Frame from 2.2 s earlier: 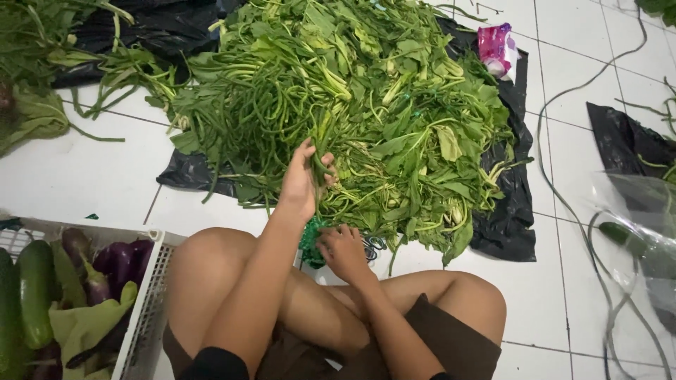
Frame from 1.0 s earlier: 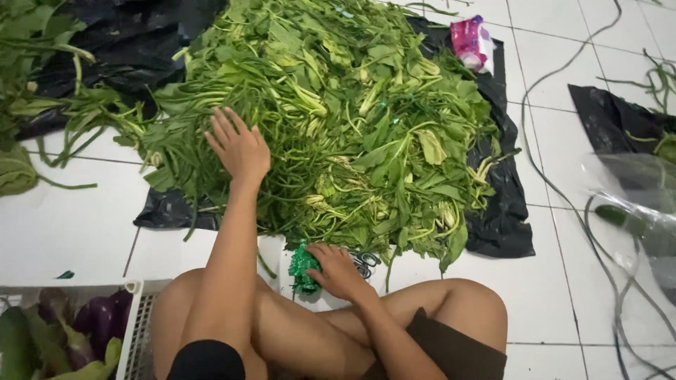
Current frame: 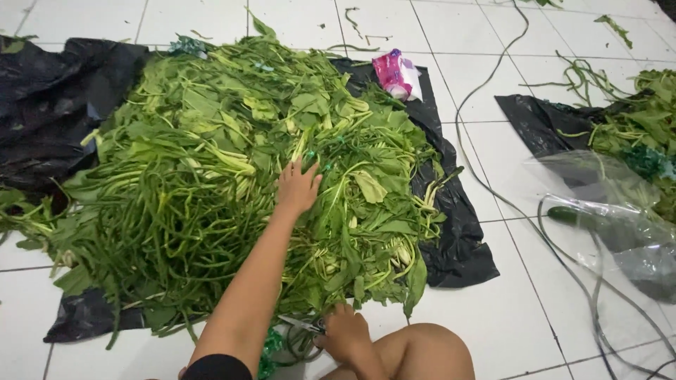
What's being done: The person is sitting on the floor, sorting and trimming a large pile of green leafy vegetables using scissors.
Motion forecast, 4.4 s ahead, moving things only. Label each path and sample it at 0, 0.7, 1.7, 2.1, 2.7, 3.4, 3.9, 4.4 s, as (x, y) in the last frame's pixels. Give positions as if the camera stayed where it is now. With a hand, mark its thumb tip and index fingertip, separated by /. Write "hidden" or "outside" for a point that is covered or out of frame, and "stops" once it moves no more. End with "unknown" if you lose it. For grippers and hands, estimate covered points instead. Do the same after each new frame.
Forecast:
black-handled scissors: (312, 327) (312, 332) (283, 355) (277, 350) (280, 348) (280, 342) (289, 324) (302, 318)
bunch of long beans: (308, 165) (297, 179) (274, 286) (275, 280) (275, 280) (276, 281) (285, 281) (267, 281)
shiny green tie: (311, 155) (299, 165) (272, 262) (274, 257) (272, 257) (276, 258) (285, 259) (267, 260)
left hand: (318, 176)/(316, 164) (304, 185)/(287, 159) (266, 271)/(280, 259) (264, 270)/(272, 262) (265, 269)/(274, 261) (270, 271)/(276, 266) (281, 271)/(288, 268) (260, 269)/(275, 260)
right hand: (320, 341)/(328, 321) (316, 342)/(330, 335) (299, 336)/(294, 352) (295, 334)/(289, 356) (292, 330)/(287, 355) (292, 326)/(287, 354) (302, 313)/(295, 336) (308, 309)/(305, 331)

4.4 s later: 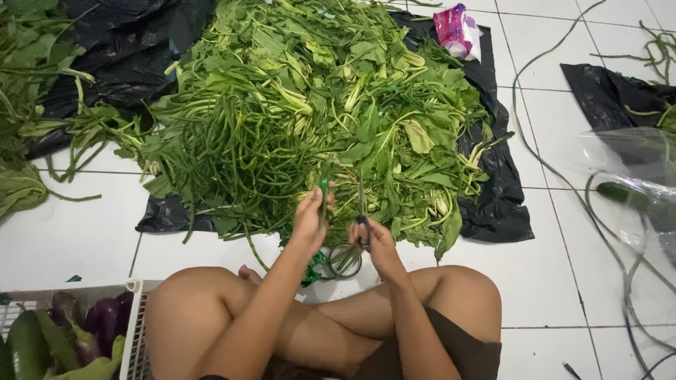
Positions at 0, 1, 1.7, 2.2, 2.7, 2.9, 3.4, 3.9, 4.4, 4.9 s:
black-handled scissors: (363, 216) (348, 255) stops
bunch of long beans: (323, 201) (332, 206) (349, 216) (331, 204) (298, 187) (299, 188) (300, 188) (303, 189) (295, 179) (181, 84)
shiny green tie: (323, 184) (339, 192) (359, 203) (371, 209) (325, 237) (320, 233) (320, 237) hidden hidden hidden
left hand: (318, 188)/(331, 184) (331, 194)/(335, 193) (349, 206)/(352, 202) (328, 186)/(320, 202) (294, 173)/(292, 186) (294, 172)/(292, 183) (297, 173)/(293, 181) (300, 175)/(298, 181) (286, 171)/(287, 174) (204, 108)/(172, 86)
right hand: (361, 222)/(357, 239) (351, 218)/(350, 217) (364, 208)/(360, 216) (374, 212)/(377, 222) (321, 240)/(326, 238) (320, 234)/(323, 239) (316, 236)/(322, 242) (303, 250)/(310, 257) (301, 258)/(302, 254) (302, 259)/(298, 249)

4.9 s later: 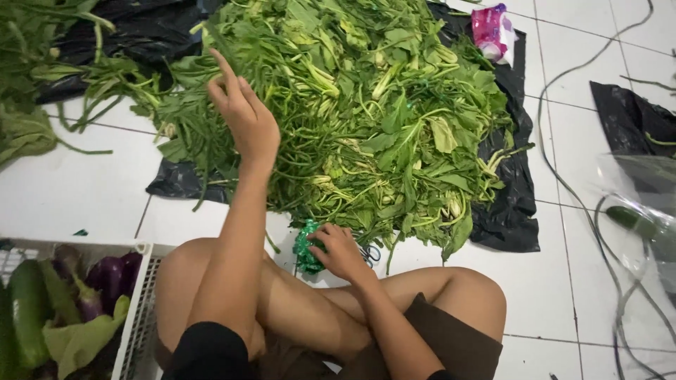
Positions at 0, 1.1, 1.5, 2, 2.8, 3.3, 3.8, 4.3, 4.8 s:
black-handled scissors: (367, 251) (367, 251) (370, 246) (372, 247) (385, 228) (372, 219) stops
bunch of long beans: hidden hidden hidden (393, 121) (345, 167) (353, 178) (356, 179) (357, 180) (361, 183)
shiny green tie: hidden hidden hidden (398, 115) (348, 152) (355, 165) (358, 167) (359, 167) (364, 172)
left hand: (242, 80)/(214, 51) (391, 136)/(387, 115) (403, 125)/(408, 112) (397, 120)/(393, 115) (341, 157)/(349, 150) (347, 169)/(352, 163) (350, 170)/(353, 165) (353, 172)/(356, 169) (358, 177)/(359, 174)
right hand: (313, 250)/(309, 239) (358, 259)/(365, 251) (356, 272)/(367, 267) (358, 273)/(372, 272) (372, 230)/(369, 235) (362, 227)/(353, 243) (364, 225)/(352, 244) (364, 225)/(355, 243) (368, 223)/(357, 239)

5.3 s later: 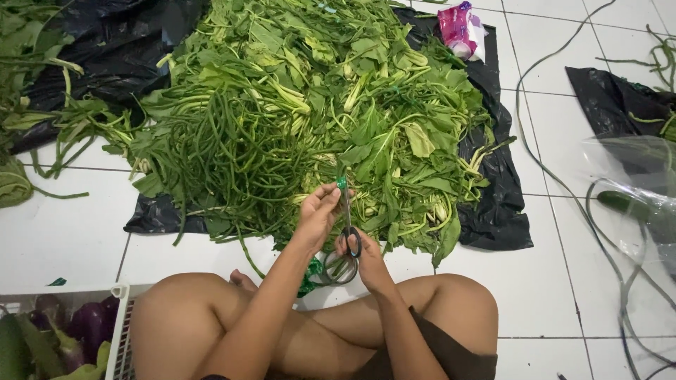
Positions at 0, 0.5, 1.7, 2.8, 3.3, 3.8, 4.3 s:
black-handled scissors: (350, 227) (373, 219) (343, 271) stops
bunch of long beans: (339, 195) (335, 197) (335, 206) (326, 223) (302, 201) stops
shiny green tie: (341, 183) (337, 189) (340, 195) (343, 222) (319, 242) (301, 257) hidden
left hand: (336, 191)/(337, 188) (331, 191)/(333, 187) (332, 199)/(336, 192) (319, 212)/(326, 214) (292, 193)/(301, 190) (294, 194)/(303, 192) (297, 197)/(305, 195)
right hand: (350, 233)/(345, 252) (367, 228)/(361, 238) (350, 223)/(351, 219) (350, 227)/(350, 219) (320, 243)/(321, 236) (299, 266)/(297, 265) (296, 273)/(298, 263)

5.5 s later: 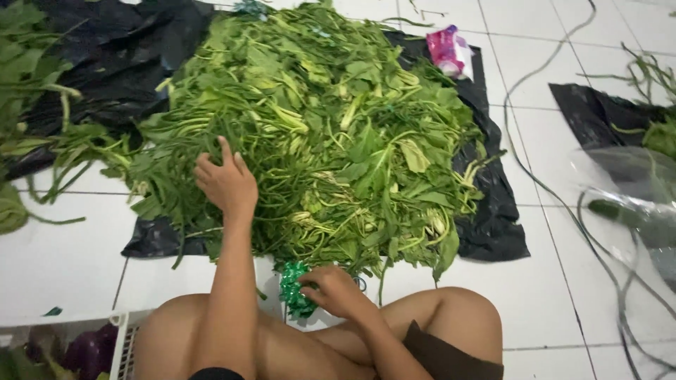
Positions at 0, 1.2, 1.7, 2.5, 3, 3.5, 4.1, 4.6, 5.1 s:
black-handled scissors: (358, 282) hidden hidden (351, 264) (351, 271) (355, 278) (362, 273) (355, 257) (341, 254)
thick bunch of long beans: hidden hidden (395, 115) (370, 110) (322, 189) (317, 175) (320, 198) (317, 198) (326, 200)
shiny green tie: hidden hidden (393, 115) (371, 104) (323, 193) (318, 176) (322, 203) (317, 198) (325, 199)
thin tied bunch of beans: hidden hidden hidden (385, 123) (340, 206) stops
left hand: (236, 156)/(222, 140) (395, 134)/(409, 113) (392, 128)/(403, 119) (372, 119)/(381, 107) (328, 206)/(331, 197) (330, 186)/(311, 171) (325, 209)/(324, 199) (311, 206)/(316, 192) (318, 208)/(320, 191)

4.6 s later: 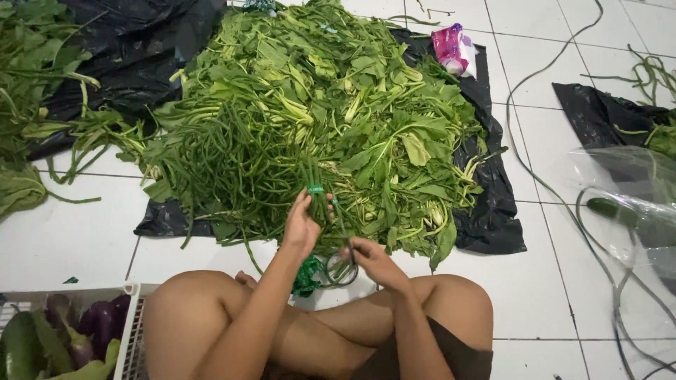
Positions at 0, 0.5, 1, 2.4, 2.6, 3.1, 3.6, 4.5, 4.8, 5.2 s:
black-handled scissors: (348, 245) (334, 242) (336, 238) (346, 265) (346, 265) (346, 265) (346, 265) (346, 265) (346, 265) hidden
thick bunch of long beans: (315, 190) (323, 192) (329, 195) (334, 200) (351, 211) (347, 210) (295, 180) (287, 180) (250, 131) (232, 111)
shiny green tie: (315, 190) (323, 191) (329, 193) (334, 200) (351, 211) (361, 214) (339, 225) (291, 256) hidden hidden
left hand: (308, 197)/(314, 185) (315, 199)/(318, 183) (323, 204)/(325, 190) (333, 206)/(330, 192) (348, 217)/(347, 199) (337, 207)/(347, 200) (285, 187)/(293, 191) (276, 183)/(285, 174) (250, 146)/(238, 132) (237, 138)/(222, 113)
right hand: (342, 249)/(344, 260) (333, 249)/(333, 265) (335, 244)/(334, 260) (358, 219)/(355, 215) (359, 215)/(361, 215) (368, 214)/(364, 211) (343, 226)/(342, 224) (296, 272)/(289, 262) (294, 270)/(288, 261) (307, 258)/(303, 251)

